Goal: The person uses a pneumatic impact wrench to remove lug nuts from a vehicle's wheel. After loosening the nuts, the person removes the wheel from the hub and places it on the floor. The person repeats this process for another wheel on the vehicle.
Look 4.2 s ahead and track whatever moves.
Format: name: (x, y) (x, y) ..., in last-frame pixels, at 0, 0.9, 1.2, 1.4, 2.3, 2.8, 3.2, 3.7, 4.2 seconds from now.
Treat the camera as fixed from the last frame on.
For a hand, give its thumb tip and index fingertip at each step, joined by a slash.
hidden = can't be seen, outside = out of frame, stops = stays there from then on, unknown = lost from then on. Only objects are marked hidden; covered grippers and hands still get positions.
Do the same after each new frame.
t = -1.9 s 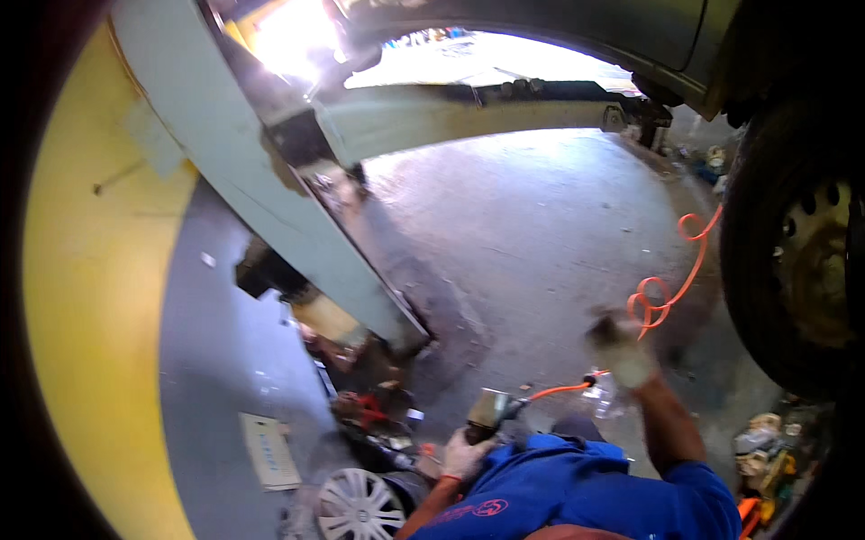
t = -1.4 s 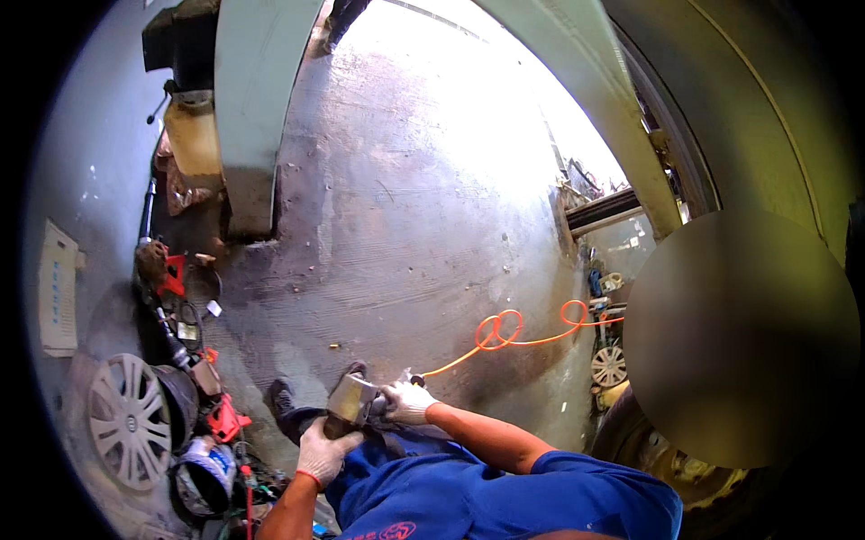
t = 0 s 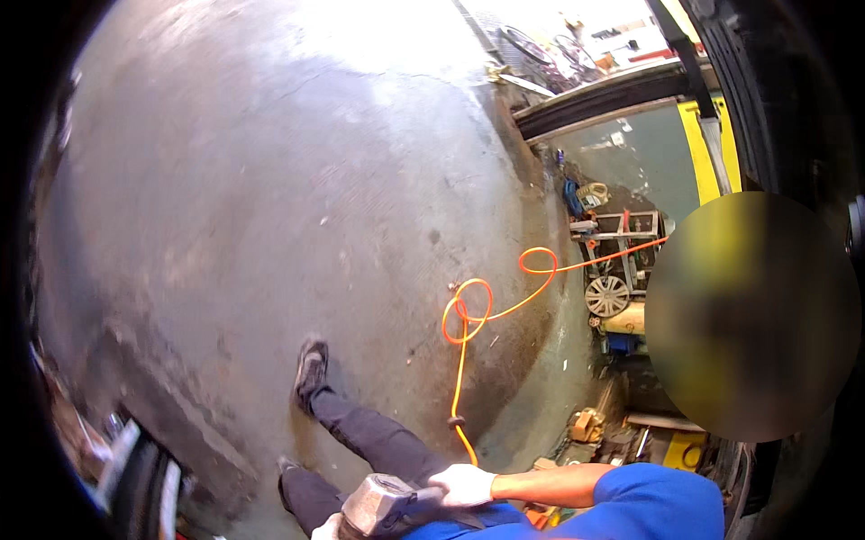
pneumatic impact wrench: (378, 505) (466, 52) (501, 25) (498, 2) outside outside outside outside outside
orange coiled air hose: (468, 310) (517, 64) (518, 42) (521, 27) outside outside outside outside outside
left hand: outside/(362, 519) (484, 30)/(464, 47) (508, 5)/(487, 21) outside outside outside outside outside outside
right hand: (442, 499)/(435, 486) (513, 80)/(511, 88) (534, 43)/(532, 48) (530, 17)/(530, 23) outside outside outside outside outside

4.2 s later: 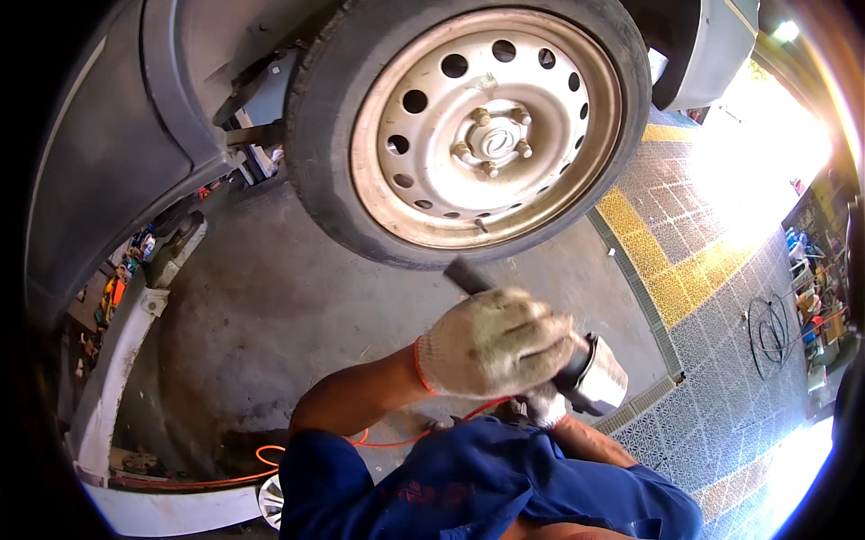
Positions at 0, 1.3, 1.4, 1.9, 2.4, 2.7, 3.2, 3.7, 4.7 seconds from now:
pneumatic impact wrench: (584, 369) (528, 290) (530, 287) (522, 262) (528, 256) (527, 264) (533, 264) (532, 270) (532, 252)
orange coiled air hose: (362, 439) (396, 379) (383, 386) (313, 438) (366, 370) (364, 378) (292, 415) (344, 375) (339, 409)
left hand: (546, 362)/(563, 342) (495, 218)/(518, 226) (498, 215)/(522, 222) (501, 189)/(515, 200) (489, 197)/(515, 207) (505, 268)/(504, 247) (535, 327)/(519, 262) (473, 200)/(501, 206) (491, 169)/(500, 176)
right hand: (510, 394)/(507, 383) (506, 320)/(507, 294) (505, 318)/(507, 289) (509, 289)/(513, 261) (498, 303)/(505, 266) (495, 302)/(498, 267) (502, 308)/(506, 278) (502, 312)/(502, 290) (508, 293)/(508, 283)

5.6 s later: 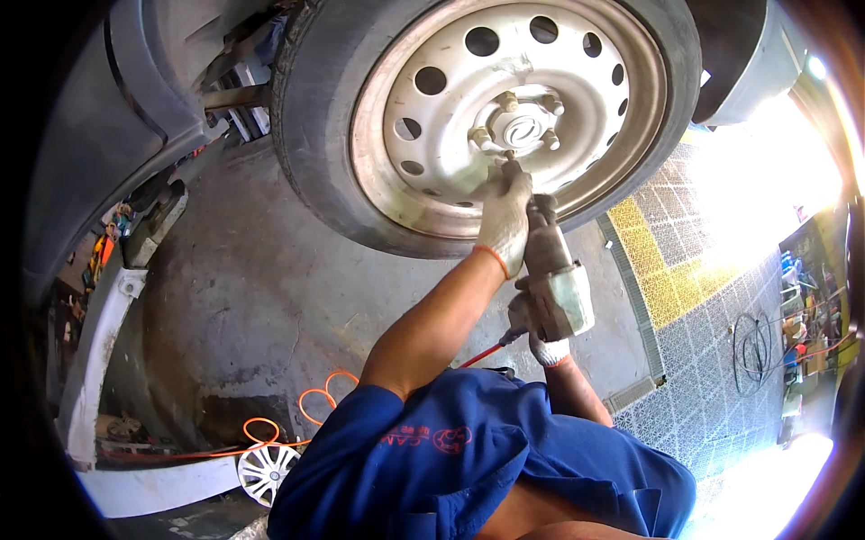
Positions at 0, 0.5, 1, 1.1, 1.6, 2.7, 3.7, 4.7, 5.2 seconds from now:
pneumatic impact wrench: (554, 277) (498, 339) (464, 377) (494, 345) (555, 256) (555, 247) (549, 261) (461, 375) (595, 274)
orange coiled air hose: (319, 405) (294, 410) (333, 437) (311, 463) (305, 400) (284, 393) (298, 428) (401, 418) (322, 443)
left hand: (527, 174)/(525, 173) (367, 300)/(379, 301) (357, 353)/(390, 366) (366, 294)/(407, 300) (499, 156)/(515, 158) (500, 140)/(510, 141) (500, 152)/(510, 153) (368, 342)/(389, 357) (553, 180)/(572, 184)
right hand: (526, 304)/(518, 289) (503, 358)/(491, 342) (493, 394)/(464, 353) (511, 372)/(500, 332) (533, 299)/(534, 277) (522, 302)/(523, 271) (526, 294)/(521, 276) (495, 398)/(477, 357) (552, 318)/(561, 290)

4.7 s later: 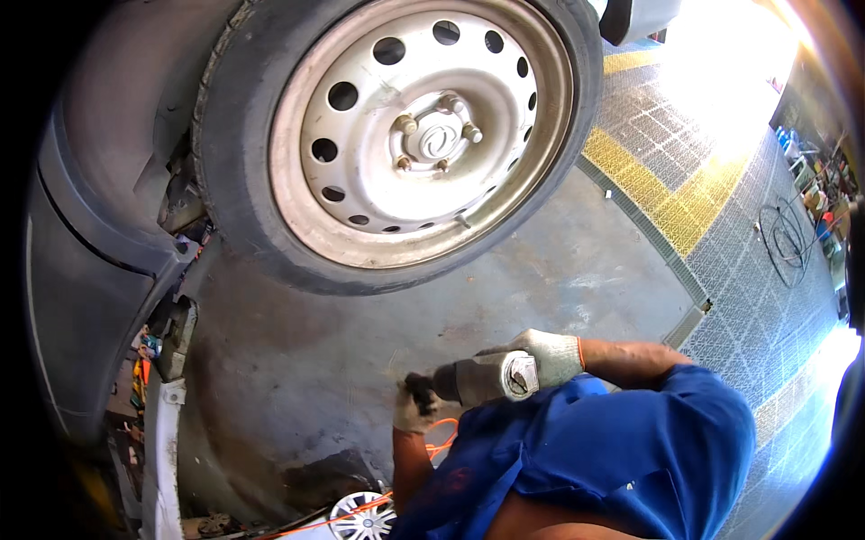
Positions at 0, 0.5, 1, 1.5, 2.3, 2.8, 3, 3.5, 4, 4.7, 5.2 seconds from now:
pneumatic impact wrench: (484, 379) (570, 242) (544, 228) (537, 213) (536, 209) (547, 205) (548, 208) (575, 247) (490, 366) (566, 192) (558, 173)
orange coiled air hose: (441, 435) (362, 476) (382, 418) (350, 484) (355, 492) (352, 495) (350, 495) (386, 446) (438, 449) (337, 482) (344, 437)
left hand: (396, 376)/(420, 382) (488, 172)/(510, 167) (483, 148)/(493, 155) (479, 139)/(488, 143) (482, 137)/(483, 135) (487, 135)/(487, 131) (490, 133)/(492, 130) (456, 178)/(463, 175) (411, 380)/(422, 387) (473, 130)/(492, 130) (475, 111)/(475, 114)
right hand: (514, 394)/(484, 360) (547, 299)/(548, 268) (522, 280)/(524, 243) (524, 258)/(522, 242) (525, 252)/(522, 236) (528, 258)/(525, 235) (530, 263)/(525, 237) (563, 299)/(554, 270) (531, 377)/(510, 366) (554, 245)/(546, 220) (541, 231)/(540, 213)

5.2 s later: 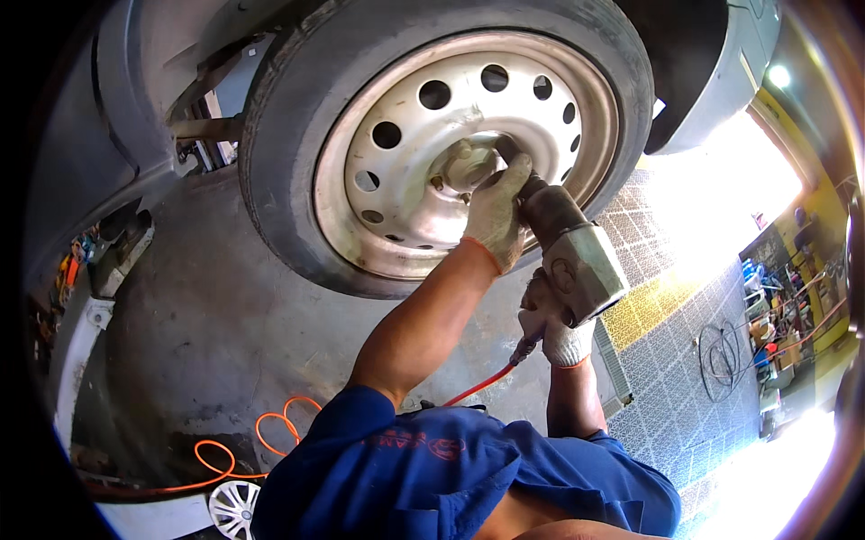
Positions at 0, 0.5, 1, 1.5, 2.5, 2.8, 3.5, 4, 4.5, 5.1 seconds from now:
pneumatic impact wrench: (570, 244) (566, 245) (570, 245) (570, 245) (569, 284) (484, 345) (504, 327) (536, 253) (530, 252) (521, 257)
orange coiled air hose: (280, 431) (284, 452) (277, 451) (277, 458) (281, 457) (284, 473) (273, 507) (266, 438) (267, 453) (272, 465)
left hand: (523, 163)/(521, 165) (527, 158)/(521, 154) (533, 158)/(524, 152) (532, 156)/(526, 154) (518, 180)/(515, 176) (365, 308)/(377, 310) (393, 260)/(422, 267) (475, 154)/(486, 154) (478, 154)/(487, 152) (476, 160)/(483, 158)
right hand: (534, 289)/(538, 272) (530, 288)/(531, 277) (533, 286)/(532, 275) (532, 283)/(537, 269) (545, 329)/(530, 297) (490, 376)/(481, 358) (491, 366)/(492, 342) (502, 306)/(509, 270) (493, 303)/(501, 276) (487, 306)/(488, 289)

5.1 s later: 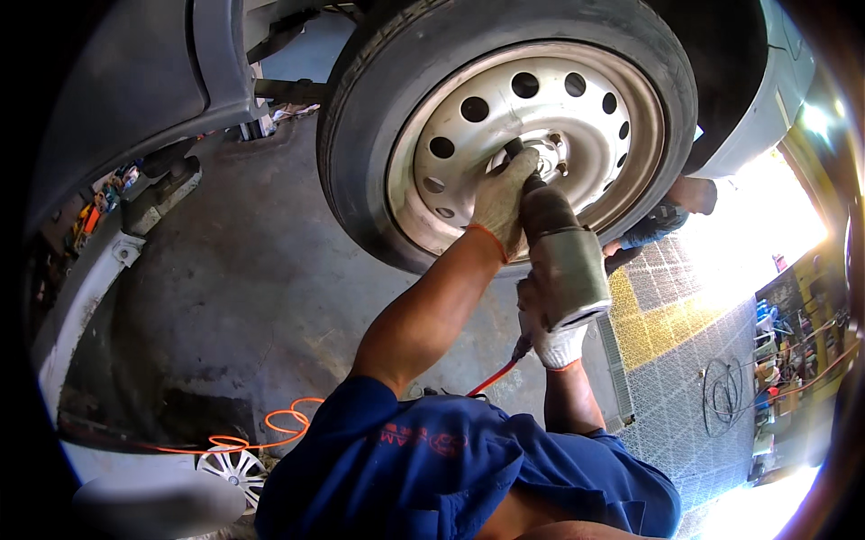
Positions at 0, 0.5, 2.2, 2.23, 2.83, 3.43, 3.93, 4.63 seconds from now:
pneumatic impact wrench: (560, 247) (547, 249) (400, 420) (395, 417) (447, 319) (456, 358) (476, 379) (571, 427)
orange coiled air hose: (286, 421) (287, 419) (262, 499) (266, 505) (199, 484) (197, 464) (243, 483) hidden
left hand: (530, 152)/(534, 153) (526, 163)/(527, 158) (343, 452)/(356, 441) (337, 452)/(351, 441) (59, 229)/(56, 214) (90, 253)/(86, 239) (67, 258)/(51, 245) (532, 370)/(539, 374)
right hand: (522, 291)/(525, 275) (515, 296)/(515, 279) (434, 425)/(421, 418) (429, 424)/(417, 418) (458, 359)/(421, 361) (450, 395)/(405, 373) (429, 415)/(439, 410) (563, 452)/(565, 424)

